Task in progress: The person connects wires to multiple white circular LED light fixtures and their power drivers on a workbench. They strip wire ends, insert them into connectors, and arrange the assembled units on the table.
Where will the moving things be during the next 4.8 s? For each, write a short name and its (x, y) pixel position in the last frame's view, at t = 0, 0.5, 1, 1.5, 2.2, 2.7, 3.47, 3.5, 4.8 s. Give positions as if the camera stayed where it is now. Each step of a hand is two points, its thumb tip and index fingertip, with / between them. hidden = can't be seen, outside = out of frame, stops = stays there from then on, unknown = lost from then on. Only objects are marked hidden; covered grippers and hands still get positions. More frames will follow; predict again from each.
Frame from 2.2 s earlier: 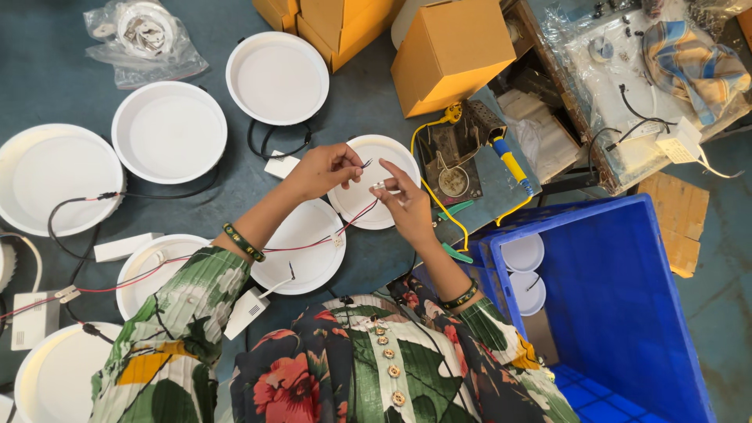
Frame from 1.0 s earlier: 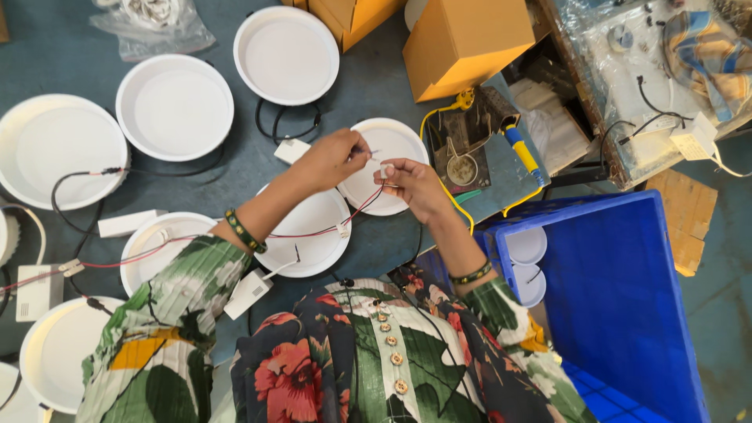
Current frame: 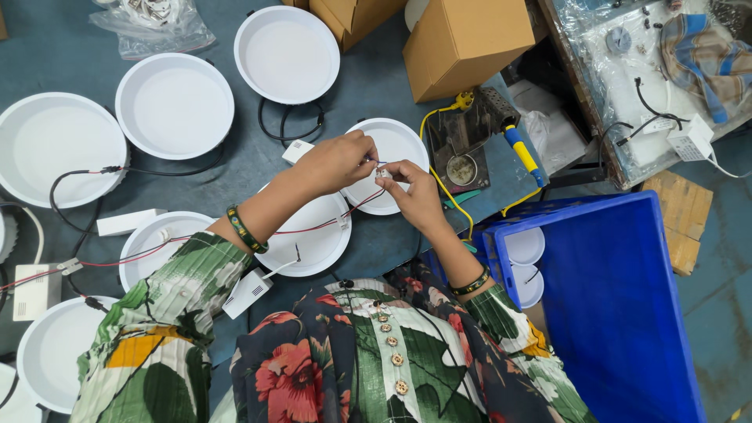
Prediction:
red and black wire harness with white connectors: (342, 219) (341, 220) (342, 228) (341, 237) (341, 246) (340, 252) (339, 231) (338, 227) (305, 205)
white LED driver box with leads: (297, 152) (300, 152) (299, 153) (302, 155) (303, 155) (303, 155) (294, 150) (295, 150) (326, 144)
left hand: (371, 167)/(366, 160) (376, 173)/(370, 163) (374, 161)/(373, 154) (375, 184)/(374, 174) (362, 189)/(367, 183) (355, 197)/(364, 189) (355, 171)/(357, 150) (351, 165)/(351, 140) (285, 166)/(266, 148)
right hand: (378, 182)/(384, 172) (378, 180)/(384, 174) (388, 170)/(379, 172) (391, 173)/(380, 180) (382, 194)/(376, 191) (376, 196)/(369, 192) (384, 165)/(377, 164) (387, 159)/(380, 159) (362, 204)/(343, 194)

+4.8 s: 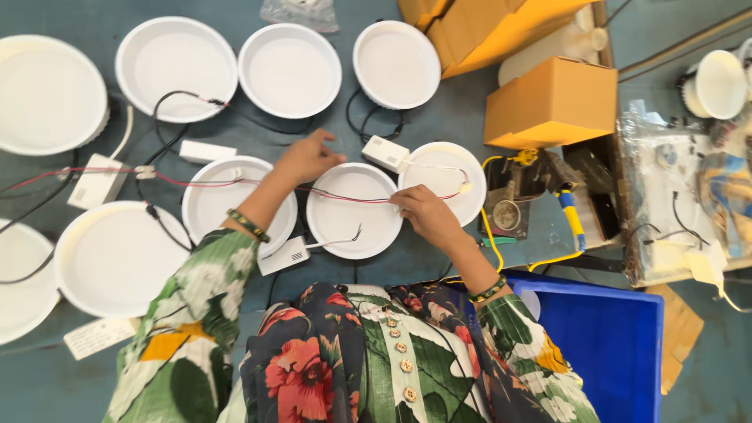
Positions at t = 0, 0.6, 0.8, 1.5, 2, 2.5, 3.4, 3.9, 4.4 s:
red and black wire harness with white connectors: (353, 199) (374, 205) (375, 205) (326, 213) (337, 200) (329, 211) (315, 214) (321, 212) (323, 209)
white LED driver box with leads: (385, 153) (437, 137) (468, 147) stops
white LED driver box with leads: (208, 152) (208, 152) (208, 152) (208, 152) (214, 148) (279, 120) (285, 147) (277, 147) (304, 157)
left hand: (343, 158)/(330, 137) (425, 135)/(397, 102) (462, 146)/(464, 132) (266, 151)/(261, 141) (184, 151)/(187, 134) (267, 129)/(260, 107) (370, 165)/(362, 152) (366, 145)/(364, 143) (384, 172)/(388, 171)
right hand: (404, 215)/(391, 200) (398, 213)/(396, 202) (399, 209)/(398, 197) (406, 211)/(401, 204) (417, 202)/(413, 194) (409, 215)/(405, 208) (390, 222)/(388, 213) (397, 219)/(395, 209) (402, 202)/(395, 197)

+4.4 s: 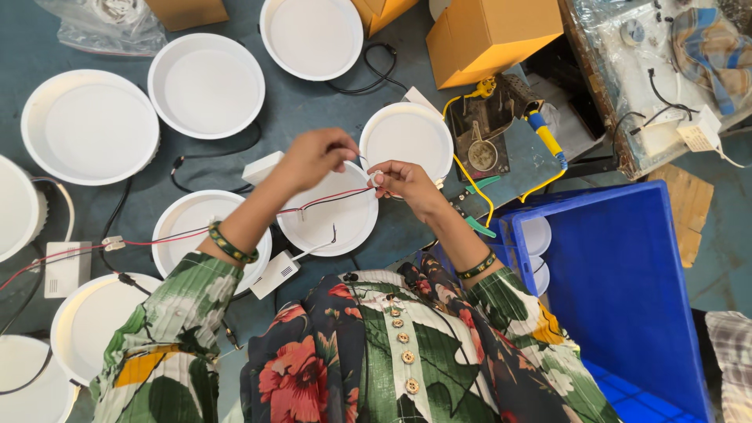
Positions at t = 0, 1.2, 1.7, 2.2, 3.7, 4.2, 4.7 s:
red and black wire harness with white connectors: (302, 210) (214, 227) (213, 226) (213, 228) (214, 233) (210, 238) (293, 225)
white LED driver box with leads: (263, 167) (274, 169) (276, 168) (278, 169) (277, 167) (284, 169) (261, 162)
left hand: (347, 154)/(351, 151) (366, 184)/(366, 179) (365, 189)/(365, 182) (366, 191)/(367, 180) (374, 200)/(374, 192) (378, 206)/(388, 188) (347, 192)/(348, 185)
right hand: (377, 176)/(369, 174) (374, 198)/(374, 193) (373, 201)/(375, 195) (374, 200)/(377, 195) (383, 205)/(379, 198) (384, 209)/(377, 201) (358, 196)/(348, 194)

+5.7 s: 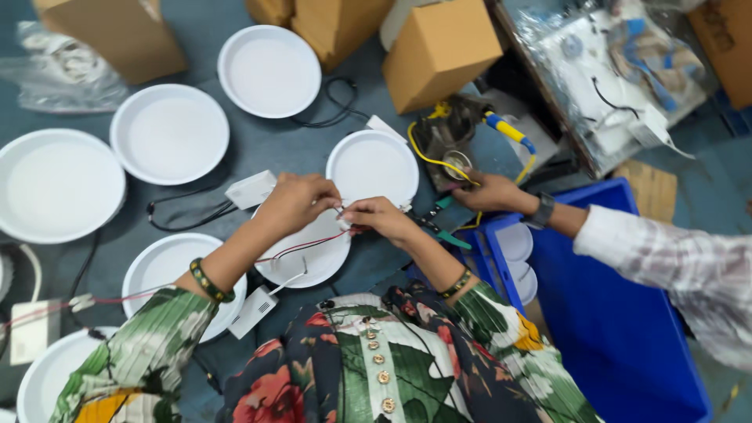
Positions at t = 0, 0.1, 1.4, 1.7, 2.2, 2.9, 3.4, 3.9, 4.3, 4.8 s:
red and black wire harness with white connectors: (277, 255) (278, 252) (186, 274) stops
left hand: (333, 204)/(332, 200) (333, 197)/(335, 192) (337, 192)/(335, 186) (340, 193)/(337, 189) (336, 208)/(333, 198) (341, 208)/(343, 201) (338, 212)/(343, 208) (337, 210)/(344, 198) (346, 211)/(344, 194) (346, 206)/(348, 191)
right hand: (346, 215)/(340, 218) (353, 216)/(344, 216) (355, 219)/(345, 210) (353, 202)/(344, 200) (354, 197)/(347, 202) (358, 212)/(351, 213) stops

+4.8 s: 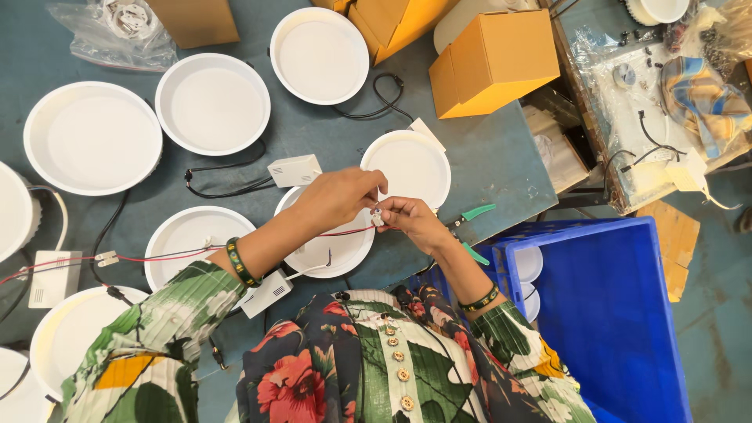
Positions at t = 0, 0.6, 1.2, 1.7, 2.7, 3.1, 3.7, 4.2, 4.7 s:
red and black wire harness with white connectors: (208, 248) (208, 247) (210, 248) (211, 247) (293, 221) (293, 221) (221, 230) (218, 255) (210, 258)
white LED driver box with leads: (295, 170) (304, 166) (305, 164) (306, 164) (334, 134) (315, 152) stops
left hand: (374, 205)/(378, 191) (364, 212)/(363, 206) (358, 213)/(363, 203) (365, 213)/(368, 201) (321, 130)/(315, 111) (265, 181)/(263, 170) (75, 262)/(72, 252) (139, 226)/(121, 225) (196, 243)/(187, 243)
right hand: (382, 213)/(377, 214) (378, 215)/(374, 212) (376, 213)/(370, 208) (372, 210)/(367, 205) (412, 216)/(411, 208) (341, 232)/(335, 225) (316, 202)/(309, 202) (313, 230)/(309, 234) (313, 221)/(303, 229)

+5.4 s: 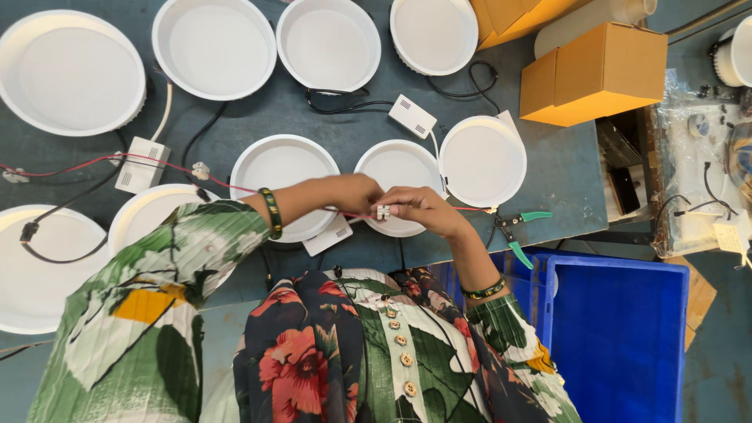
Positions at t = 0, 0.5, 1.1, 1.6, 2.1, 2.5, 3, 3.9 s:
red and black wire harness with white connectors: (247, 190) (293, 211) (296, 174) (290, 208) (293, 201) (298, 196) (249, 185) (271, 188)
white LED driver box with leads: (328, 235) (348, 218) (317, 76) (329, 45) (334, 82) (338, 109) (342, 138) (345, 138)
left hand: (377, 219)/(371, 210) (350, 161)/(356, 168) (318, 9)/(331, 13) outside unknown
right hand: (391, 210)/(378, 210) (389, 224)/(377, 222) (388, 200)/(374, 198) (381, 214)/(369, 213) (383, 199)/(372, 197) (380, 202)/(373, 186) (379, 200)/(403, 156) (376, 202)/(401, 151)

